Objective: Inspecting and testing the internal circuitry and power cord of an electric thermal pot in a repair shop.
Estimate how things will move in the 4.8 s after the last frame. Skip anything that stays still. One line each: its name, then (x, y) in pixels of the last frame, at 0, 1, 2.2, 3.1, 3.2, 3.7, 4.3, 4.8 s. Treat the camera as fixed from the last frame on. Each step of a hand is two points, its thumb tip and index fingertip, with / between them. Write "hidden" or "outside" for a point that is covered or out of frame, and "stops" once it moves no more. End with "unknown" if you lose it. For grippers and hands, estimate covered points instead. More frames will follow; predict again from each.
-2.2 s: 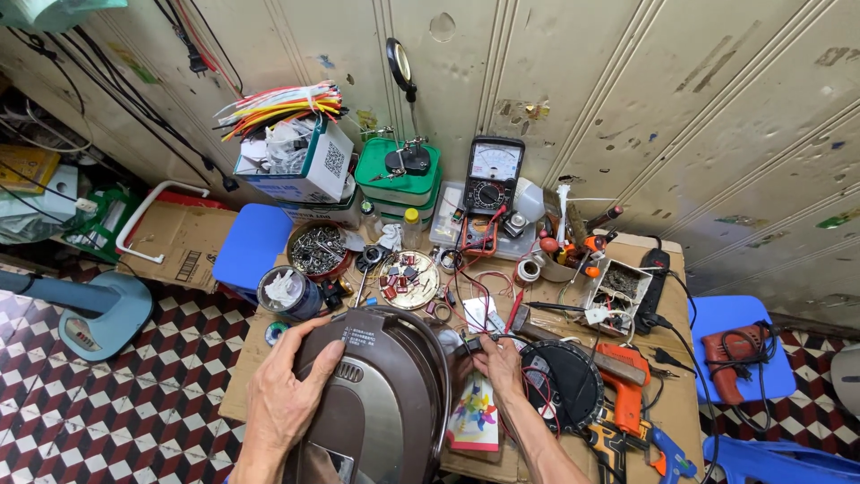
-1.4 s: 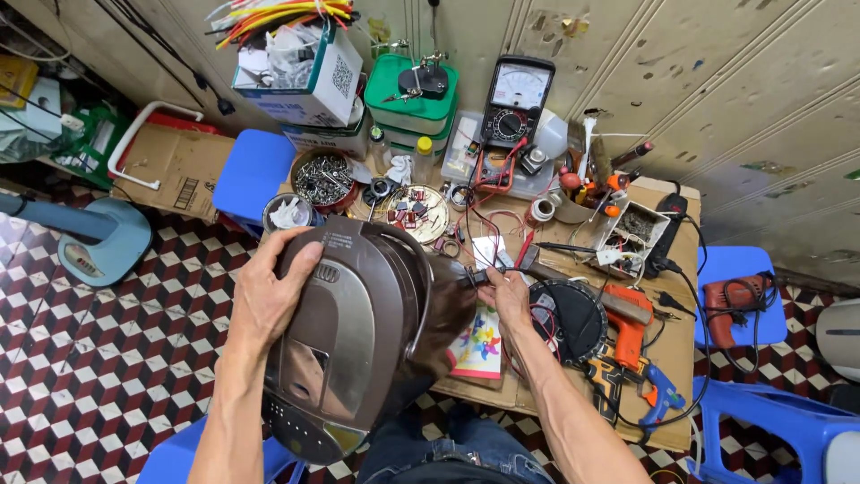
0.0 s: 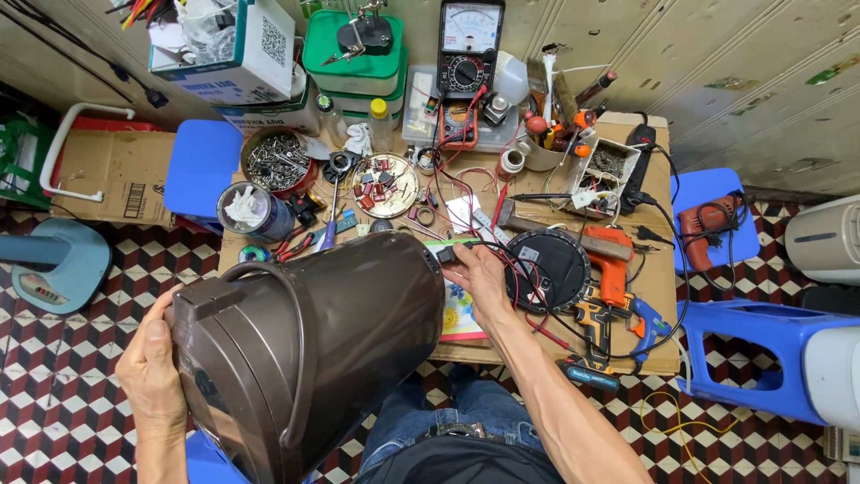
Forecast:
brown electric thermal pot: (306, 347) (316, 350) (318, 350) (410, 299) (417, 295) (412, 302) (405, 301) (393, 297)
black power cord: (571, 327) (569, 318) (566, 315) (627, 366) stops
left hand: (155, 316)/(175, 292) (187, 307)/(195, 283) (210, 292)/(207, 271) (390, 209)/(354, 187) (404, 208)/(367, 185) (367, 229)/(349, 183) (318, 309)/(321, 245) (306, 305)/(318, 244)
right hand: (458, 246)/(462, 256) (450, 249)/(459, 251) (445, 250)/(453, 258) (528, 263)/(493, 239) (521, 267)/(491, 234) (482, 300)/(496, 249) (473, 399)/(498, 348) (431, 418)/(485, 358)

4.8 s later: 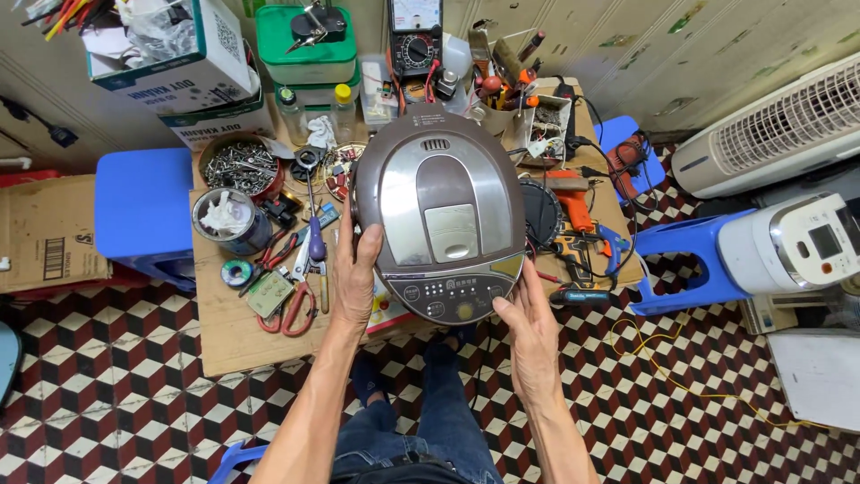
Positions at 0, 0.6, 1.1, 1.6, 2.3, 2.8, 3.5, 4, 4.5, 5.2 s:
left hand: (374, 228)/(353, 191) (375, 230)/(353, 191) (377, 231)/(353, 192) (379, 234)/(355, 194) (417, 302)/(366, 239) (420, 299)/(368, 237) (418, 295)/(367, 234) (415, 290)/(367, 234) (419, 286)/(369, 230) (421, 284)/(369, 230)
right hand: (499, 304)/(522, 256) (498, 294)/(520, 253) (481, 306)/(517, 251) (479, 307)/(516, 252) (485, 304)/(520, 252) (485, 304)/(521, 249) (483, 303)/(521, 249) (489, 299)/(523, 249) (502, 291)/(523, 248) (515, 288)/(524, 249)

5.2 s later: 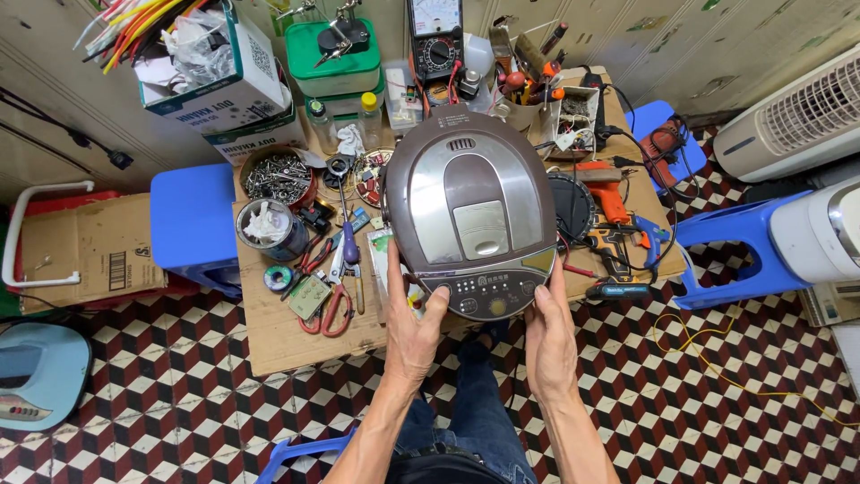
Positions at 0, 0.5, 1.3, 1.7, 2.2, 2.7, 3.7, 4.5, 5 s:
brown electric thermal pot: (469, 215) (467, 213) (468, 214) (467, 215) (465, 214) (466, 214) (462, 217) (427, 234) (427, 234)
left hand: (446, 290)/(392, 239) (445, 289)/(392, 238) (472, 308)/(395, 254) (471, 310)/(395, 256) (473, 308)/(398, 257) (474, 309)/(398, 255) (473, 311)/(399, 259) (480, 273)/(474, 239) (660, 215)/(644, 190)
right hand: (541, 291)/(549, 250) (500, 312)/(543, 254) (533, 301)/(547, 264) (551, 290)/(553, 259) (532, 289)/(547, 253) (552, 259)/(549, 228) (534, 291)/(547, 246) (632, 242)/(618, 237) (624, 162)/(624, 142)

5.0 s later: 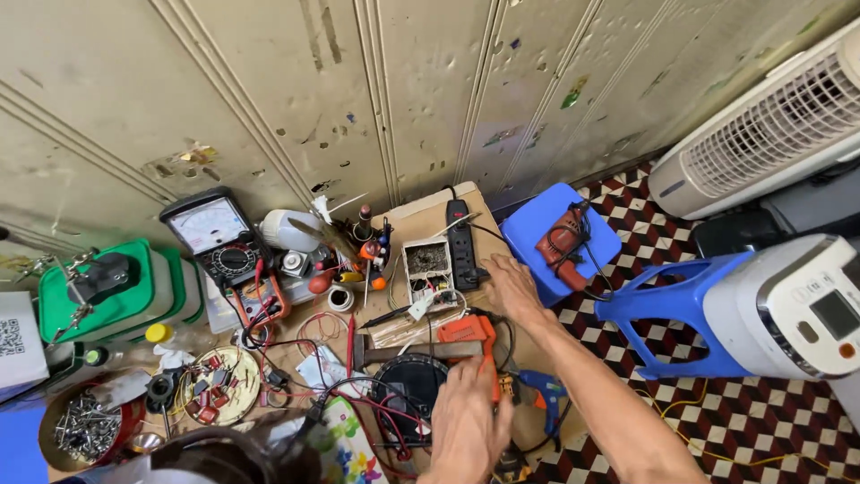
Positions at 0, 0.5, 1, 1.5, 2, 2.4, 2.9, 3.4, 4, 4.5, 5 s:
brown electric thermal pot: (222, 461) (222, 461) (222, 461) (222, 461) (222, 461) (222, 461) (222, 461) (222, 461) (222, 461) (222, 461) (303, 451)
black power cord: (531, 448) (567, 407) (568, 403) (571, 401) (568, 398) (568, 394) (566, 396) (567, 395) (573, 397) (547, 437) (538, 325)
left hand: (505, 399)/(487, 359) (483, 321)/(472, 291) (481, 332)/(471, 290) (487, 323)/(472, 288) (486, 320)/(471, 289) (486, 322)/(472, 288) (485, 324)/(472, 292) (484, 322)/(472, 289) (482, 320)/(472, 290) (518, 405)/(500, 363) outside
right hand: (489, 286)/(485, 261) (484, 282)/(478, 267) (491, 282)/(481, 272) (491, 282)/(481, 268) (485, 280)/(479, 267) (484, 277)/(479, 263) (487, 276)/(481, 263) (485, 273)/(480, 260) (502, 281)/(502, 260) (471, 301)/(466, 277) (267, 422)/(260, 408)

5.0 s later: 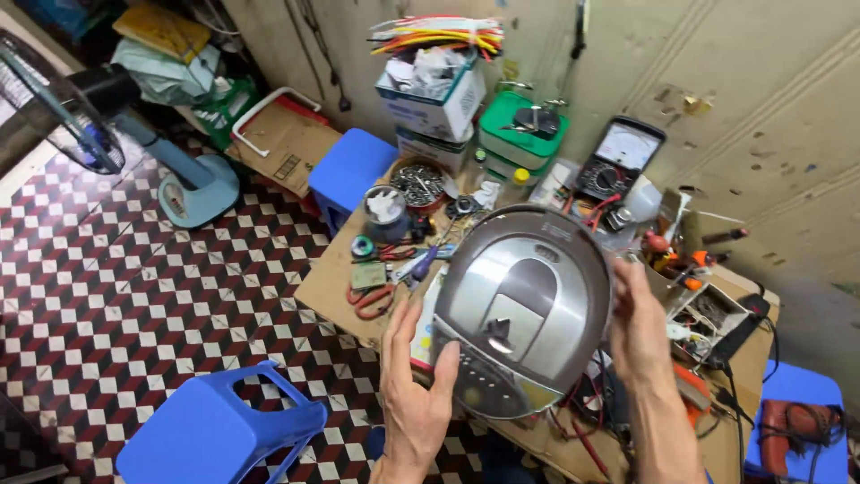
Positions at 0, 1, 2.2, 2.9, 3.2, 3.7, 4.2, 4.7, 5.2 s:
brown electric thermal pot: (521, 312) (425, 215) (159, 6) (162, 2) outside outside outside (209, 32) (278, 72)
black power cord: (632, 450) (632, 450) (632, 450) (632, 450) (435, 242) (430, 230) (433, 250) (415, 209) (450, 250)
left hand: (451, 346)/(413, 305) (310, 316)/(313, 294) (150, 103)/(179, 100) outside outside outside outside (247, 15)/(262, 17) (313, 71)/(321, 73)

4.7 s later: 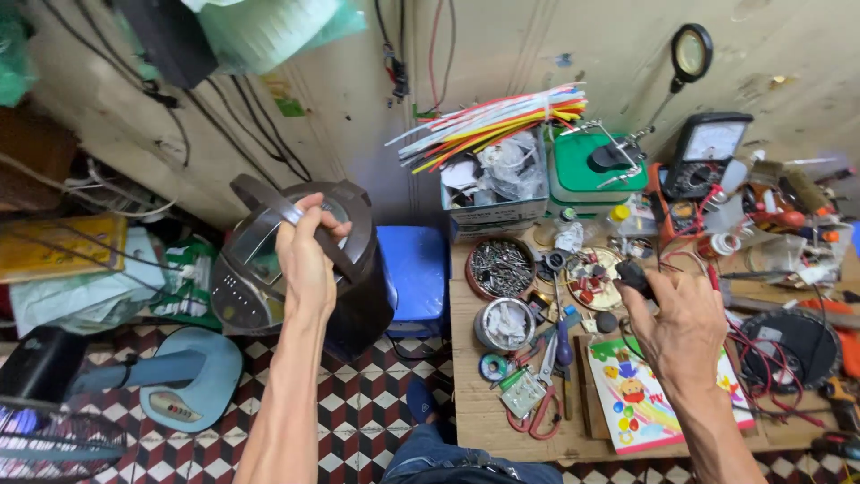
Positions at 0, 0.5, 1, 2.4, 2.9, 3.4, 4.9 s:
brown electric thermal pot: (309, 269) (373, 254) (405, 261) (512, 298) (512, 298) (512, 298) hidden
black power cord: (699, 363) (725, 379) (759, 385) outside outside hidden hidden
left hand: (312, 210)/(319, 199) (372, 219)/(373, 214) (407, 240)/(394, 245) outside outside outside (711, 241)/(683, 197)
right hand: (621, 290)/(641, 277) (647, 311)/(647, 312) (642, 363)/(648, 354) outside unknown

